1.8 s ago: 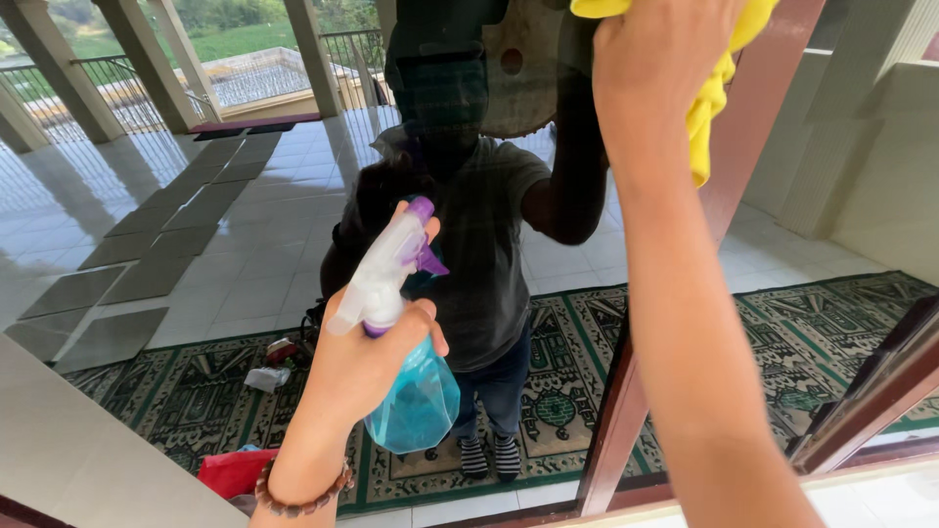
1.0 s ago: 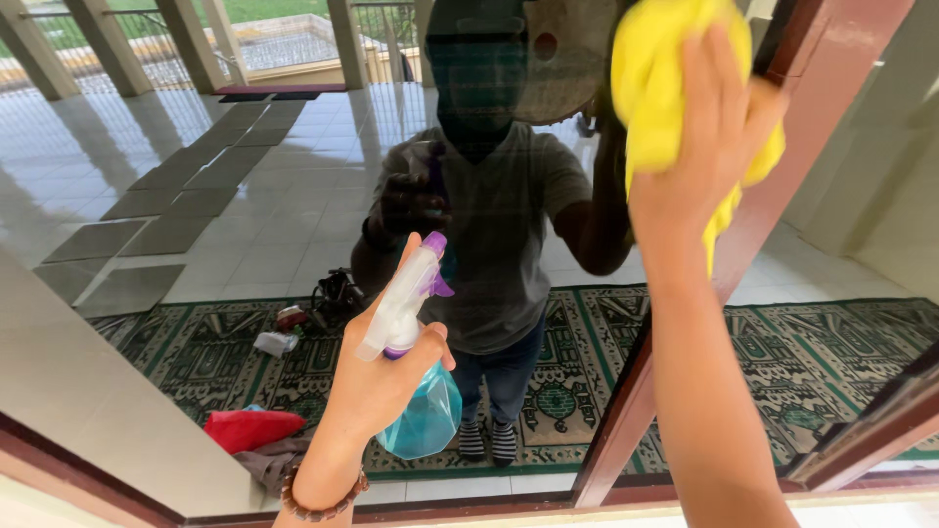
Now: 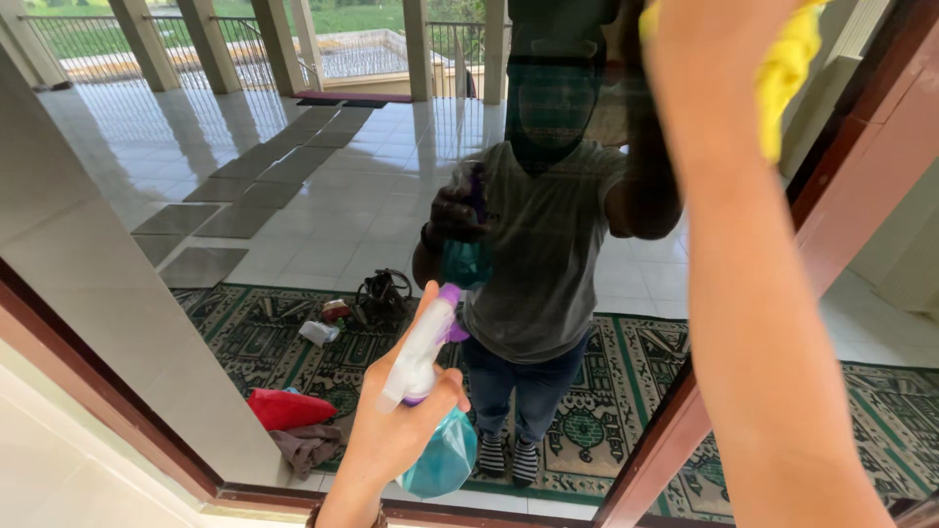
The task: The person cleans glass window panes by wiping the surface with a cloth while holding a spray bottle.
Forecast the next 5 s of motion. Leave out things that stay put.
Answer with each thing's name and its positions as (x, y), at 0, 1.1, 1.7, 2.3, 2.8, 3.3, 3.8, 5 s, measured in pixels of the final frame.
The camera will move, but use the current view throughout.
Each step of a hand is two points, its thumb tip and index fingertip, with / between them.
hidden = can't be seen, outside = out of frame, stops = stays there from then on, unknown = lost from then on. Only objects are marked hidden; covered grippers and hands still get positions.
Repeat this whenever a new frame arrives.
blue spray bottle: (433, 418) (488, 454) (528, 495) (636, 424) (772, 307) (859, 140) outside outside
yellow cloth: (778, 51) (649, 364) (569, 438) (606, 363) outside outside outside outside
left hand: (455, 383)/(435, 292) (501, 437)/(491, 358) (536, 459)/(514, 380) (644, 398)/(638, 308) (858, 242)/(868, 170) outside outside outside
right hand: (639, 36)/(644, 7) (628, 363)/(645, 335) (571, 439)/(543, 408) (582, 391)/(572, 362) outside outside outside outside

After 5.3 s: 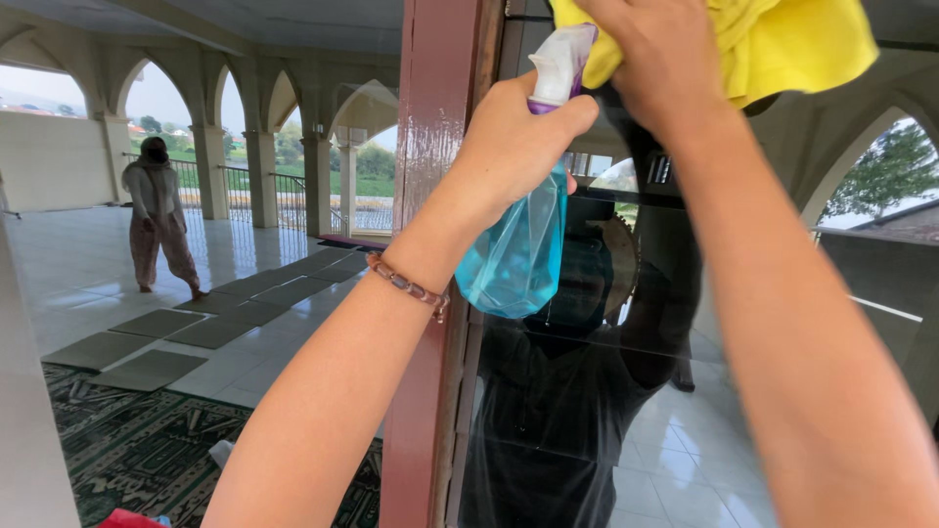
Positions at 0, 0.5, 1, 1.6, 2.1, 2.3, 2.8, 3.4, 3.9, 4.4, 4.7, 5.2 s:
blue spray bottle: (524, 213) (537, 210) (531, 211) (528, 217) (531, 218) (523, 223) (502, 226) (500, 225) (512, 223) (508, 225) (528, 213) (521, 218)
yellow cloth: (741, 41) (921, 83) (926, 59) (932, 29) outside outside outside (680, 27) (782, 23) outside (800, 97) outside
left hand: (589, 107)/(581, 109) (607, 105)/(602, 115) (603, 108)/(595, 120) (594, 116)/(586, 118) (602, 121)/(591, 120) (598, 124)/(588, 131) (568, 123)/(562, 128) (567, 106)/(555, 110) (578, 106)/(567, 113) (571, 116)/(558, 126) (590, 108)/(578, 117) (585, 114)/(574, 124)
right hand: (653, 48)/(626, 12) (746, 48)/(741, 8) (785, 30)/outside (834, 23)/(839, 1) outside (873, 72)/(896, 25) (877, 78)/(901, 15) (625, 59)/(577, 20) (719, 6)/outside outside (755, 108)/(707, 45) (881, 99)/(873, 17)

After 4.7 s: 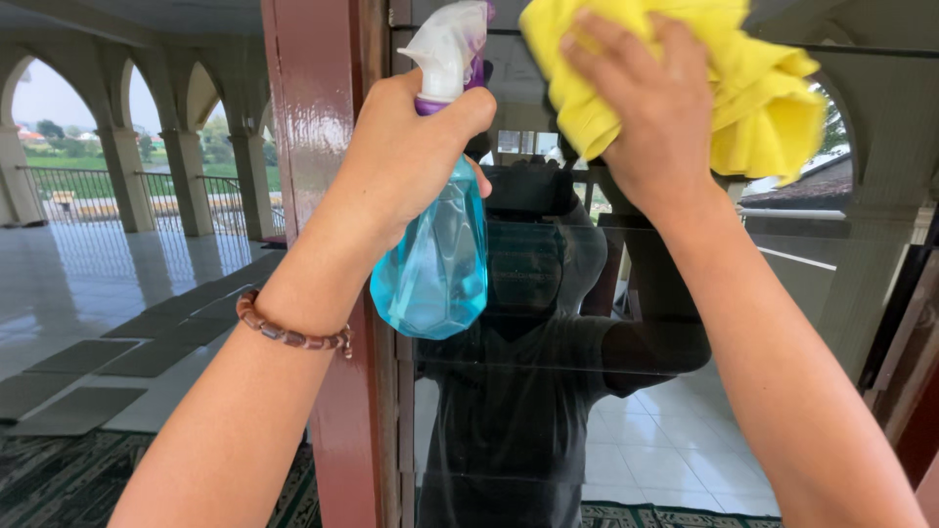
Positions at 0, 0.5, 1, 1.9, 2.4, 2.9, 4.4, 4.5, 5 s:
blue spray bottle: (433, 223) (426, 229) (425, 221) (449, 254) (433, 306) (403, 328) (391, 373) (396, 365) (431, 315)
yellow cloth: (690, 85) (815, 82) (901, 109) (737, 168) (850, 161) (642, 99) (828, 88) (872, 98) (917, 6)
left hand: (481, 108)/(475, 116) (477, 114)/(472, 124) (476, 103)/(466, 117) (508, 148)/(489, 155) (485, 207)/(474, 224) (453, 226)/(443, 243) (435, 273)/(432, 281) (443, 271)/(439, 272) (479, 210)/(471, 222)
right hand: (651, 97)/(598, 35) (764, 82)/(749, 2) (856, 115)/(850, 57) (697, 190)/(681, 114) (826, 169)/(827, 101) (593, 91)/(559, 47) (800, 114)/(794, 57) (842, 111)/(856, 33) (881, 32)/outside

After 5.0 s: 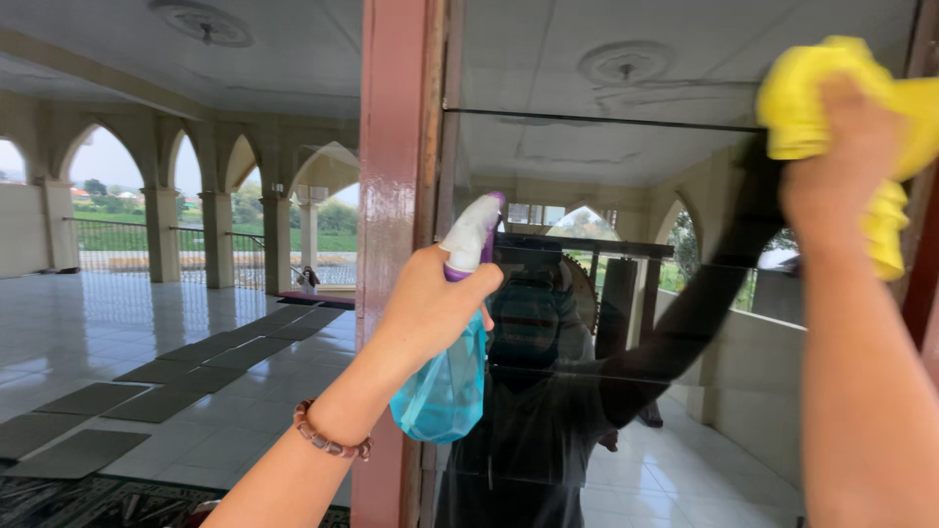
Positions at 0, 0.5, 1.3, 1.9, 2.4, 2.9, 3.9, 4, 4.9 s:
blue spray bottle: (446, 359) (455, 335) (507, 236) (508, 165) (485, 157) (480, 155) (466, 214) (467, 217) (476, 235)
yellow cloth: (848, 129) (633, 100) (798, 62) (659, 32) (632, 28) outside outside outside outside
left hand: (491, 274)/(484, 283) (499, 252)/(489, 267) (564, 121)/(557, 131) (557, 51)/(544, 46) (529, 45)/(517, 39) (530, 41)/(523, 46) (519, 104)/(516, 117) (521, 105)/(516, 118) (532, 128)/(527, 144)
right hand: (825, 145)/(820, 97) (623, 119)/(579, 70) (779, 81)/(747, 27) (619, 4)/outside (593, 21)/outside (530, 6)/outside unknown

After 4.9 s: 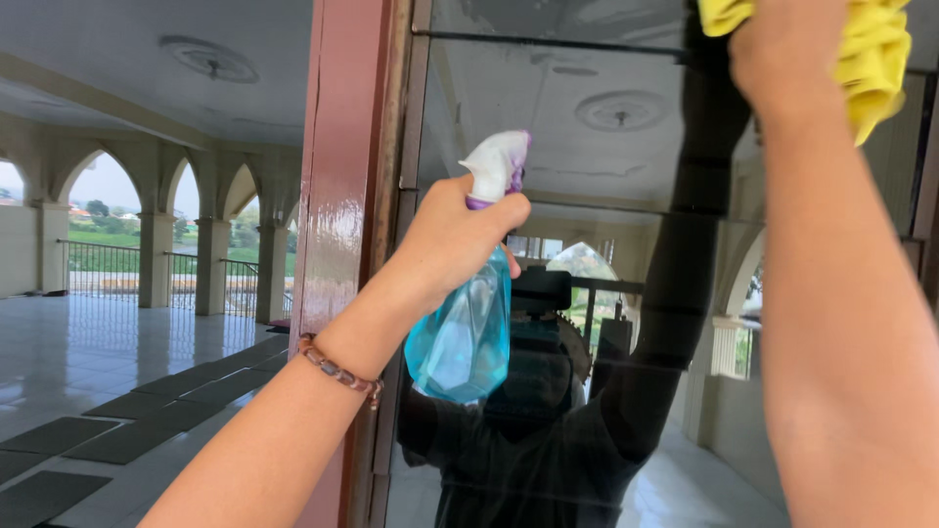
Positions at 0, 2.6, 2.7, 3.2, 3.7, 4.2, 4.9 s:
blue spray bottle: (468, 305) (442, 408) (439, 406) (439, 402) (442, 426) (423, 463) (436, 471)
yellow cloth: (836, 51) (818, 86) (802, 120) (563, 197) (845, 277) (548, 251) (626, 313)
left hand: (523, 206)/(520, 217) (493, 318)/(487, 324) (489, 317)/(485, 322) (481, 312)/(472, 316) (484, 337)/(478, 342) (474, 375)/(476, 370) (474, 384)/(475, 384)
right hand: (777, 28)/(768, 17) (800, 120)/(797, 57) (773, 130)/(774, 65) (528, 232)/(478, 189) (819, 278)/(813, 230) (507, 277)/(482, 227) (620, 342)/(571, 292)

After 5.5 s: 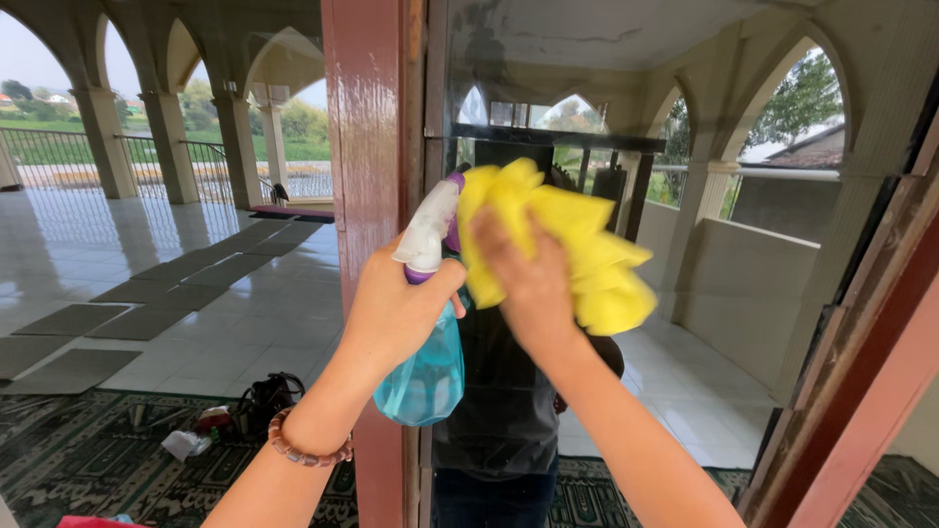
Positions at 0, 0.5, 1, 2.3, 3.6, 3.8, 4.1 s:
blue spray bottle: (421, 348) (421, 384) (435, 385) (501, 435) (540, 437) (535, 445) (515, 450)
yellow cloth: (555, 242) (778, 297) (684, 292) (813, 273) (829, 285) (760, 305) (764, 287)
left hand: (459, 268)/(460, 252) (462, 313)/(462, 297) (465, 313)/(467, 302) (544, 368)/(552, 320) (589, 372)/(591, 337) (584, 376)/(586, 339) (561, 385)/(562, 341)
right hand: (515, 265)/(485, 222) (736, 294)/(763, 238) (669, 311)/(649, 256) (771, 285)/(788, 226) (805, 293)/(826, 244) (719, 316)/(733, 263) (729, 295)/(750, 241)

